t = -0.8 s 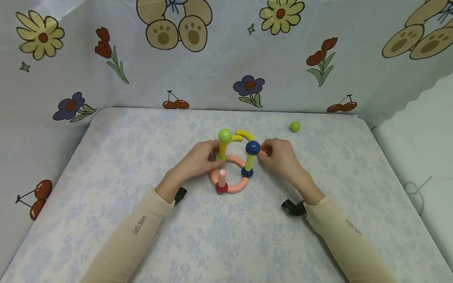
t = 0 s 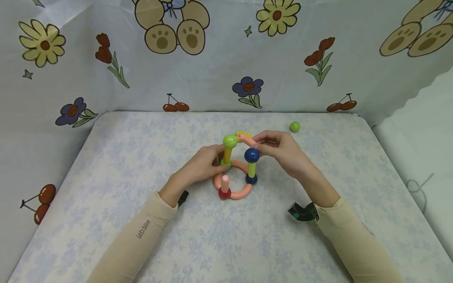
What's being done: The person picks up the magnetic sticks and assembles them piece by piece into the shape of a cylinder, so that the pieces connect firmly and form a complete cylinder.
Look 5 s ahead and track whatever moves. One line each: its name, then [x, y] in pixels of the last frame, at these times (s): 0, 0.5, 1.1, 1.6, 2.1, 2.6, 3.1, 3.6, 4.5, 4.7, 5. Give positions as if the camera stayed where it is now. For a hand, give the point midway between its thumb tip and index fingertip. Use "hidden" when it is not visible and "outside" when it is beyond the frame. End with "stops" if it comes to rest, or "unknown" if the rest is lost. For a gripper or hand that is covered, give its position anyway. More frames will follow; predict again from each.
magnetic stick frame with pink ring base: [234, 175] [235, 174] [236, 174] [235, 174] [234, 174] [235, 174] [233, 172] [233, 172] [218, 161] stops
dark blue magnetic ball: [252, 156] [251, 155] [251, 155] [259, 151] [260, 154] [259, 154] [258, 151] [256, 152] [236, 136] stops
pink curved magnetic stick: [248, 141] [248, 137] [242, 140] [245, 140] [242, 141] [241, 144] [242, 139] [242, 138] [220, 128] stops
left hand: [232, 164] [232, 164] [232, 164] [231, 164] [231, 164] [232, 162] [233, 159] [232, 160] [212, 156] [212, 158] [212, 160]
right hand: [256, 144] [256, 140] [253, 139] [246, 144] [249, 141] [249, 140] [242, 144] [243, 143] [271, 130] [288, 127] [292, 131]

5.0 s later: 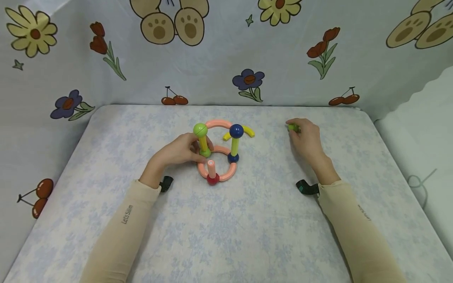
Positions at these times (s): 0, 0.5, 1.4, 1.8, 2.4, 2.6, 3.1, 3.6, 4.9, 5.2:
magnetic stick frame with pink ring base: [219, 157] [220, 158] [222, 156] [223, 155] [223, 156] [223, 156] [225, 156] [224, 156] [234, 159] [234, 159]
light green magnetic ball: [292, 127] [267, 123] [230, 158] [230, 159] [230, 158] [231, 159] [234, 158] [234, 158] [249, 164] [248, 164]
yellow curved magnetic stick: [248, 130] [248, 130] [248, 130] [245, 129] [248, 137] [248, 137] [256, 144] [261, 145] [259, 139] [258, 140]
left hand: [212, 156] [211, 160] [216, 161] [216, 163] [216, 163] [216, 164] [218, 165] [217, 165] [226, 172] [227, 172]
right hand: [293, 126] [270, 121] [253, 132] [249, 145] [259, 144] [257, 142] [258, 144] [259, 144] [257, 131] [259, 130]

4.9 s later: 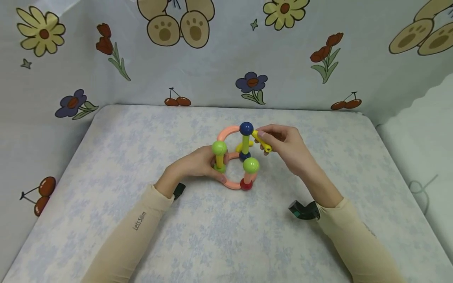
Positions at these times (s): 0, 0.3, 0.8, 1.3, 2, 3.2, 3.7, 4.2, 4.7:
magnetic stick frame with pink ring base: [236, 160] [236, 160] [235, 161] [235, 161] [232, 161] [237, 133] [242, 139] [243, 138] [246, 132]
dark blue magnetic ball: [246, 128] [246, 129] [246, 131] [246, 132] [245, 132] [222, 111] [226, 120] stops
pink curved magnetic stick: [228, 130] [228, 130] [227, 131] [226, 132] [225, 131] [219, 126] [231, 136] [231, 136] [243, 133]
light green magnetic ball: [251, 166] [251, 166] [251, 165] [251, 164] [245, 165] [254, 116] [259, 114] [259, 115] [253, 104]
yellow curved magnetic stick: [263, 141] [262, 142] [259, 145] [259, 145] [255, 147] [239, 105] [243, 109] [242, 109] [237, 105]
yellow curved magnetic stick: [242, 146] [242, 146] [242, 146] [242, 146] [241, 150] [260, 140] [267, 127] [266, 129] [266, 114]
left hand: [228, 173] [229, 173] [228, 173] [228, 172] [227, 167] [236, 160] [246, 170] [232, 154] [234, 137]
right hand: [260, 133] [262, 133] [259, 137] [263, 138] [253, 151] [261, 142] [265, 131] [243, 155] [256, 150]

